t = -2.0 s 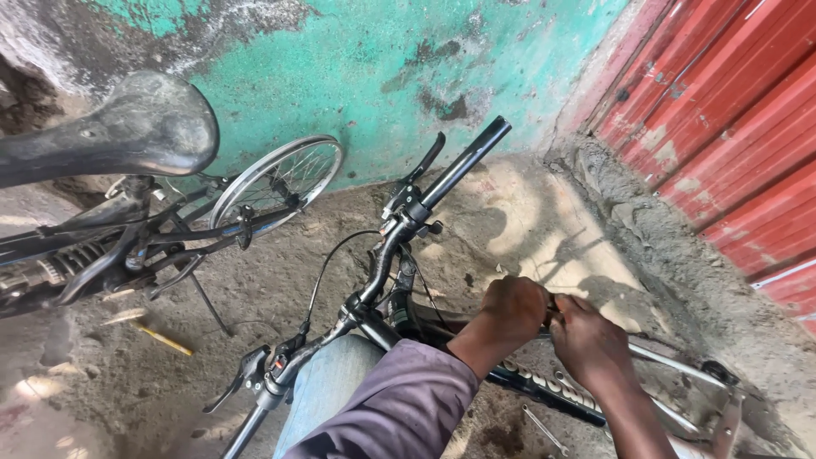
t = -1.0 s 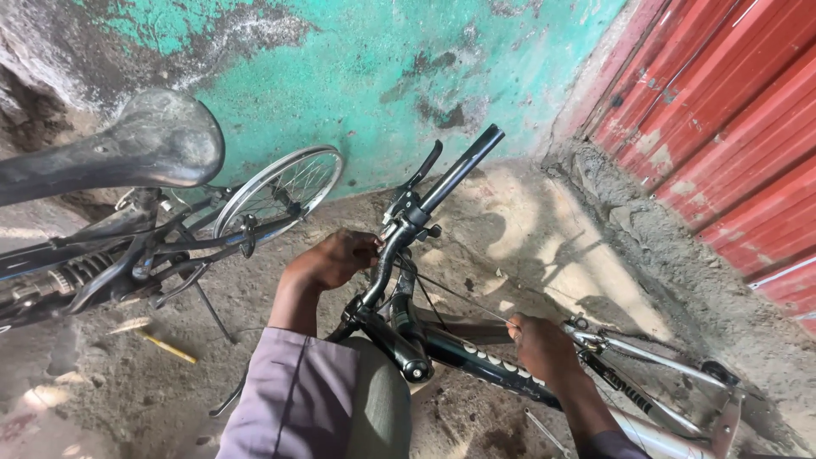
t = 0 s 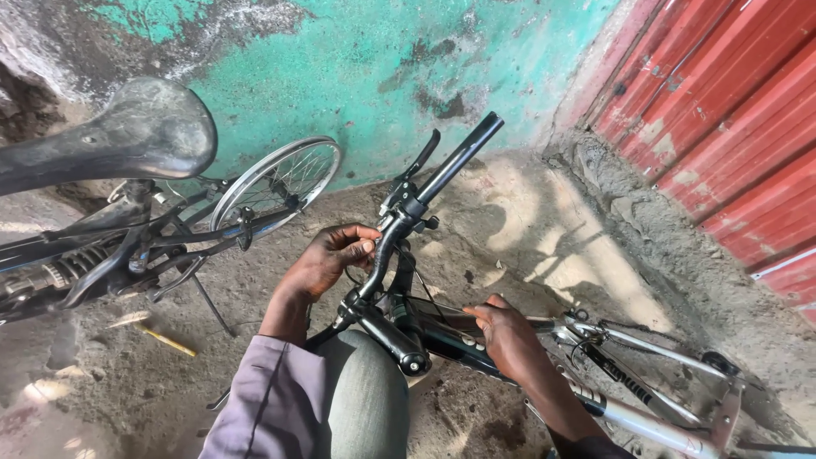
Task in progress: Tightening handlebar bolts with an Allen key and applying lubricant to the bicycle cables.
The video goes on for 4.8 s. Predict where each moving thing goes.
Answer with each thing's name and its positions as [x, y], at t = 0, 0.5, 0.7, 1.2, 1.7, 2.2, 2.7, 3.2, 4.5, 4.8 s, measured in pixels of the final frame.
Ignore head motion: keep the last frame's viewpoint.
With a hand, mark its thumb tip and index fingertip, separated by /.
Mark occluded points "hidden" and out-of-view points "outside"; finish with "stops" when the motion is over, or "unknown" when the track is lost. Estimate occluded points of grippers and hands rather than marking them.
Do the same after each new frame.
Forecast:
black and silver Mongoose bicycle frame with handlebar: [491, 361] [491, 361] [491, 361] [491, 361] [491, 361] [491, 361] [537, 389] [580, 356] [628, 256] [636, 253]
thin bicycle cable with black housing: [431, 300] [441, 306] [411, 272] [400, 264] [407, 255] [406, 260] [399, 253] [556, 210] stops
left hand: [372, 246]/[380, 241] [435, 271]/[439, 272] [481, 311]/[476, 299] [439, 280]/[436, 286] [434, 279]/[433, 290] [443, 297]/[440, 301] [480, 267]/[471, 272] [394, 257]/[362, 251] [412, 133]/[398, 154] [419, 130]/[397, 147]
right hand: [491, 324]/[479, 305] [494, 314]/[484, 318] [491, 307]/[477, 307] [497, 327]/[493, 336] [486, 329]/[494, 339] [454, 375]/[462, 330] [485, 359]/[488, 370] [507, 313]/[485, 312] [593, 309]/[592, 299] [605, 313]/[603, 301]

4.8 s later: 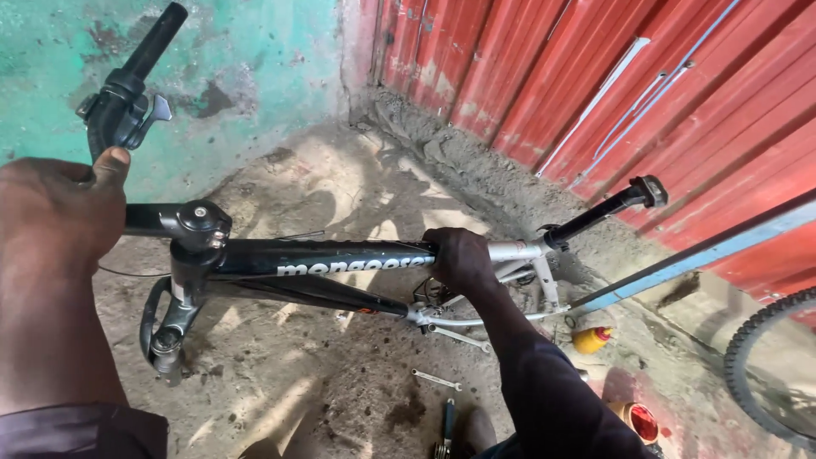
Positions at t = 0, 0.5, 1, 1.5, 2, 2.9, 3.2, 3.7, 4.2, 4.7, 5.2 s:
black and silver Mongoose bicycle frame with handlebar: [389, 260] [385, 264] [411, 272] [297, 302] [315, 286] [239, 349] [265, 338] [268, 335] [231, 325] [266, 321] [315, 310]
thin bicycle cable with black housing: [296, 235] [296, 235] [296, 235] [261, 239] [225, 244] [211, 219] [219, 218] [254, 218] [275, 239] [292, 233] [364, 239]
left hand: [111, 160]/[93, 195] [196, 166]/[186, 164] [225, 186]/[213, 174] [150, 236]/[117, 229] [188, 220]/[211, 232] [198, 230]/[223, 252] [215, 235]/[241, 249] [196, 251]/[216, 256] [170, 251]/[172, 240] [178, 242]/[172, 236] [204, 228]/[217, 228]
right hand: [438, 265]/[432, 254] [424, 246]/[423, 235] [376, 269]/[385, 219] [319, 242]/[315, 208] [274, 247]/[279, 225] [289, 190]/[277, 188] [281, 194]/[269, 192] [355, 179]/[334, 182] [397, 177]/[388, 177] [403, 172]/[394, 171] [443, 208]/[445, 194]

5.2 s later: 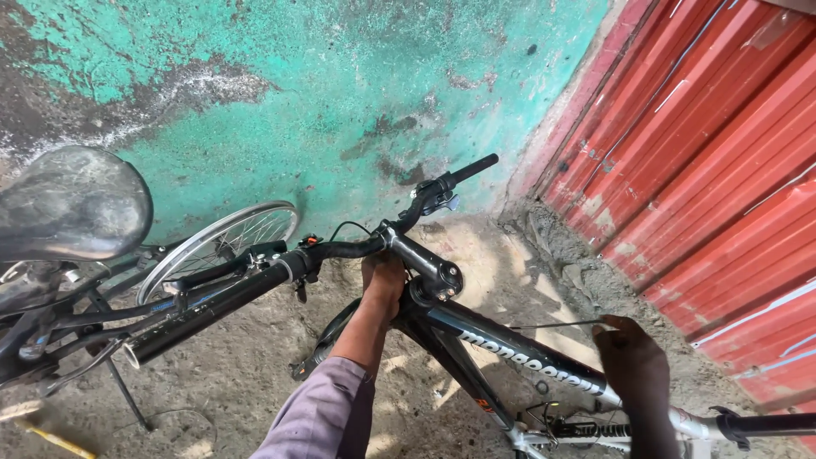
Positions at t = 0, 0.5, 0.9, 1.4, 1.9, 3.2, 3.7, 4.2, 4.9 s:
black and silver Mongoose bicycle frame with handlebar: [542, 361] [546, 360] [547, 358] [549, 355] [548, 342] hidden hidden [531, 416] [552, 371]
thin bicycle cable with black housing: [542, 325] [526, 308] [491, 287] [485, 285] [401, 252] hidden hidden hidden [478, 280]
left hand: [397, 256]/[405, 260] [383, 232]/[393, 229] [376, 236]/[377, 215] [349, 231]/[364, 212] [378, 243]/[356, 254] unknown
right hand: [598, 332]/[603, 320] [469, 338]/[493, 310] [468, 343]/[492, 307] [464, 342]/[493, 306] [477, 326]/[495, 293] outside outside unknown

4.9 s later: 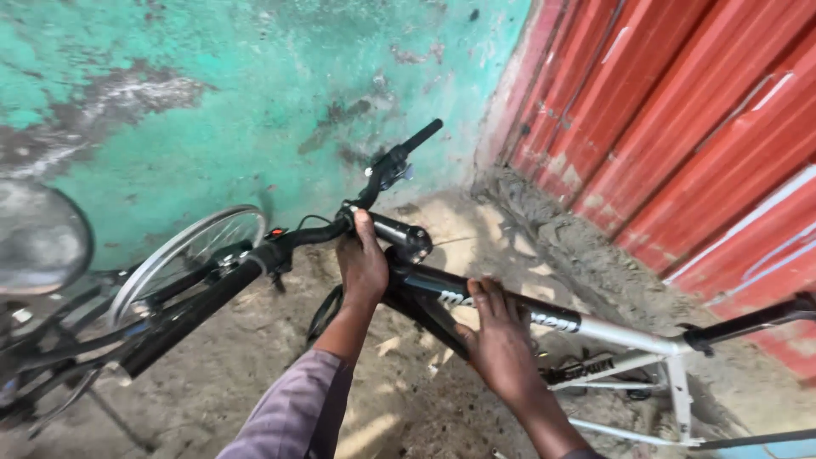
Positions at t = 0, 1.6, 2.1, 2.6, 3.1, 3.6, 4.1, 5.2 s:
thin bicycle cable with black housing: [449, 241] [394, 270] [386, 306] [380, 339] [363, 329] [364, 353] [372, 374] [372, 374]
left hand: [363, 207]/[367, 220] [413, 307]/[434, 321] unknown
right hand: [459, 322]/[469, 279] [468, 303]/[464, 266] [468, 304]/[465, 267] [469, 302]/[464, 266] [470, 303]/[465, 267] [466, 303]/[465, 264] [465, 310]/[478, 276] [458, 300]/[475, 277]

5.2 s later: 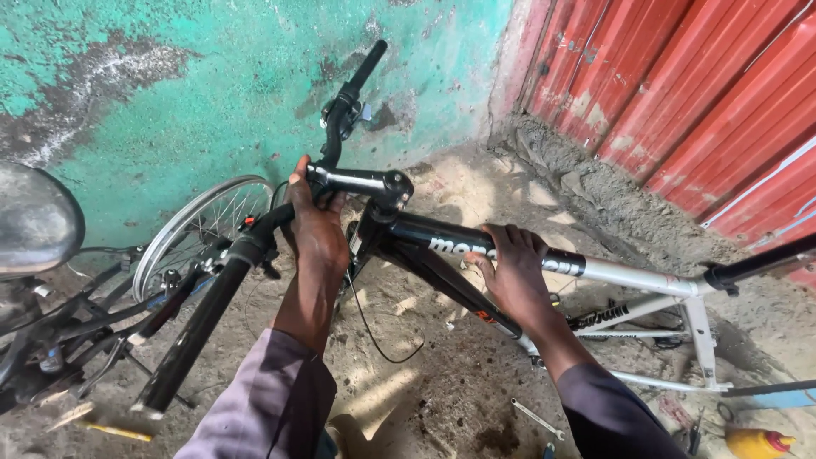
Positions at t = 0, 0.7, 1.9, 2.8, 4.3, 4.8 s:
black and silver Mongoose bicycle frame with handlebar: [535, 258] [501, 238] [480, 229] stops
yellow squeeze bottle with red cap: [757, 444] [757, 444] [515, 219] [483, 162] [340, 53] [495, 158]
thin bicycle cable with black housing: [367, 325] [367, 325] hidden [285, 297] [314, 114] [322, 291]
left hand: [296, 171]/[302, 154] [352, 180]/[327, 195] [348, 370]/[356, 365] [321, 203]/[330, 203] [319, 132]/[317, 126] [303, 141]/[297, 129]
right hand: [465, 253]/[483, 228] [476, 247]/[494, 216] [500, 232]/[534, 217] [483, 175]/[484, 143] [328, 21]/[359, 41] [494, 140]/[494, 136]

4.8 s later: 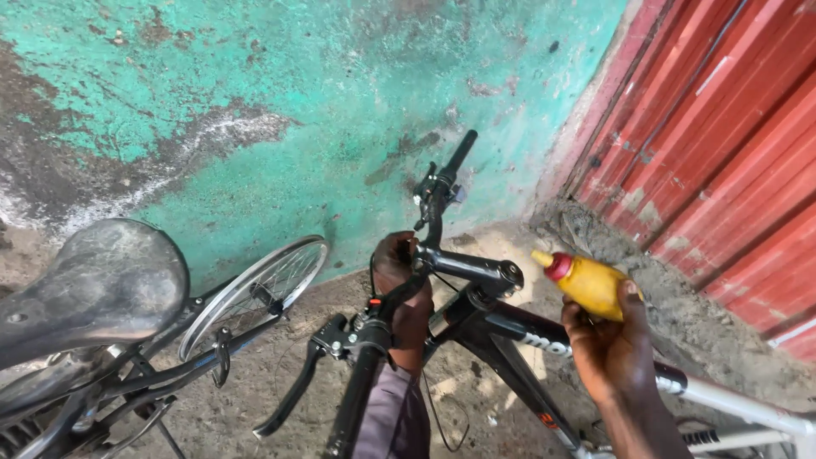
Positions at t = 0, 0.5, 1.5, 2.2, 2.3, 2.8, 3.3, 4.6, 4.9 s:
yellow squeeze bottle with red cap: [589, 283] [594, 295] [591, 291] [591, 293] [588, 294] [588, 295] [559, 244] [452, 187] [451, 188]
thin bicycle cable with black housing: [431, 405] [427, 424] [437, 426] [417, 233] stops
left hand: [416, 248]/[412, 237] [412, 251]/[415, 242] [412, 250]/[415, 242] [407, 239]/[418, 237] [407, 238]/[416, 237] [410, 237]/[417, 236] [408, 237]/[414, 232] [407, 231]/[418, 231] [412, 228]/[422, 233]
right hand: [623, 288]/[605, 273] [629, 304]/[604, 294] [622, 304]/[603, 291] [622, 306]/[604, 291] [621, 307]/[603, 290] [627, 307]/[603, 290] [593, 240]/[576, 236] [432, 192]/[473, 169] [431, 194]/[473, 169]

